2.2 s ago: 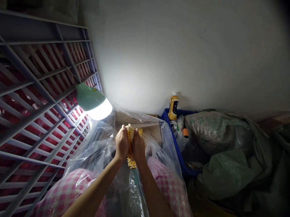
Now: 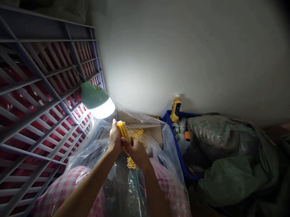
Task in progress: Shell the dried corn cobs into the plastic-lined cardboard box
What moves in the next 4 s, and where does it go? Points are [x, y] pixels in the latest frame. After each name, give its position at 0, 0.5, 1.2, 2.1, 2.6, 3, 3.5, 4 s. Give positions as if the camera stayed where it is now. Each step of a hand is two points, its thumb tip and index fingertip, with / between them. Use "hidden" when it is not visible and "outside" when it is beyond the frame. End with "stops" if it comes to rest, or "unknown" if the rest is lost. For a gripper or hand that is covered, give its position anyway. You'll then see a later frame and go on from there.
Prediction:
dried corn cob: [124, 136] [125, 136] [128, 138] [130, 140] [134, 142] stops
left hand: [117, 119]/[124, 126] [120, 119]/[127, 128] [126, 122]/[131, 130] [127, 123]/[133, 130] [129, 124]/[134, 134] [133, 126]/[133, 137] [132, 124]/[134, 133] [129, 125]/[133, 133]
right hand: [125, 137]/[125, 144] [128, 136]/[122, 143] [130, 133]/[125, 140] [135, 131]/[127, 134] [142, 130]/[132, 133] [139, 131]/[131, 137] [137, 129]/[128, 134] [140, 130]/[131, 138]

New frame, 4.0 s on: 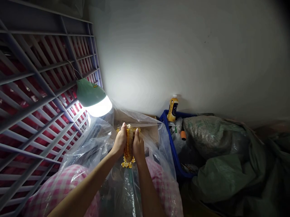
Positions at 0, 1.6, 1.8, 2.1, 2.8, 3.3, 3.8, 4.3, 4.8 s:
dried corn cob: [129, 142] [128, 140] [127, 140] [129, 145] [130, 144] [123, 137] [122, 136] [121, 135] [123, 137]
left hand: [126, 123]/[130, 132] [122, 123]/[132, 132] [122, 123]/[130, 132] [127, 128]/[128, 138] [128, 128]/[130, 138] [112, 125]/[126, 126] [109, 122]/[123, 124] [109, 121]/[123, 124] [116, 118]/[122, 124]

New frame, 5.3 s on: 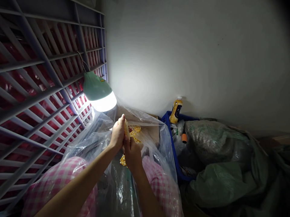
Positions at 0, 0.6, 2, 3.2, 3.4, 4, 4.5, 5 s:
dried corn cob: [126, 133] [127, 134] [132, 141] [132, 143] [135, 142] [129, 138] [121, 129] [119, 129]
left hand: [124, 116]/[126, 122] [124, 116]/[126, 123] [131, 123]/[131, 130] unknown
right hand: [127, 136]/[123, 142] [134, 133]/[126, 138] [143, 131]/[130, 135] [143, 130]/[132, 135] [143, 129]/[132, 134] [146, 129]/[131, 133] [127, 139]/[123, 136] [126, 142]/[123, 136]

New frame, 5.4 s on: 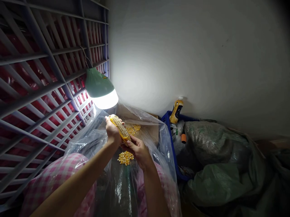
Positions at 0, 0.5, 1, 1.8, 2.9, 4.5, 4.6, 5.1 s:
dried corn cob: [120, 128] [122, 128] [122, 129] [124, 131] [130, 134] [139, 129] [139, 130] [145, 147]
left hand: [105, 117]/[117, 118] [108, 115]/[119, 116] [113, 115]/[121, 119] [117, 114]/[122, 121] [131, 117]/[130, 122] [137, 126]/[138, 137] [137, 126]/[137, 137] [149, 141]/[138, 152]
right hand: [126, 141]/[123, 135] [127, 143]/[123, 135] [128, 137]/[125, 144] [128, 136]/[124, 143] [133, 133]/[130, 138] [141, 130]/[135, 132] [145, 129]/[139, 130] [155, 132]/[156, 136]

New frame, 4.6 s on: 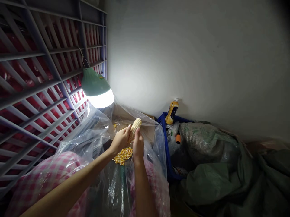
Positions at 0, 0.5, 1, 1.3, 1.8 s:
dried corn cob: [134, 130] [139, 146] [144, 141] [139, 136] [138, 136]
left hand: [132, 125]/[131, 136] [143, 140]/[132, 150] [140, 137]/[139, 143] [139, 132]/[138, 145] [133, 130]/[139, 137]
right hand: [139, 128]/[134, 129] [149, 131]/[150, 135] [158, 130]/[153, 132] [160, 130]/[150, 123] [159, 130]/[151, 120]

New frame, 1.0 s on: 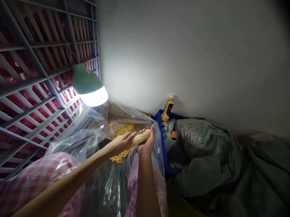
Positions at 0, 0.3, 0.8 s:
dried corn cob: [139, 139] [134, 134] [132, 134]
left hand: [135, 135]/[134, 141] [134, 130]/[133, 143] [128, 128]/[134, 134]
right hand: [153, 127]/[148, 129] [155, 127]/[145, 121] [153, 127]/[145, 118]

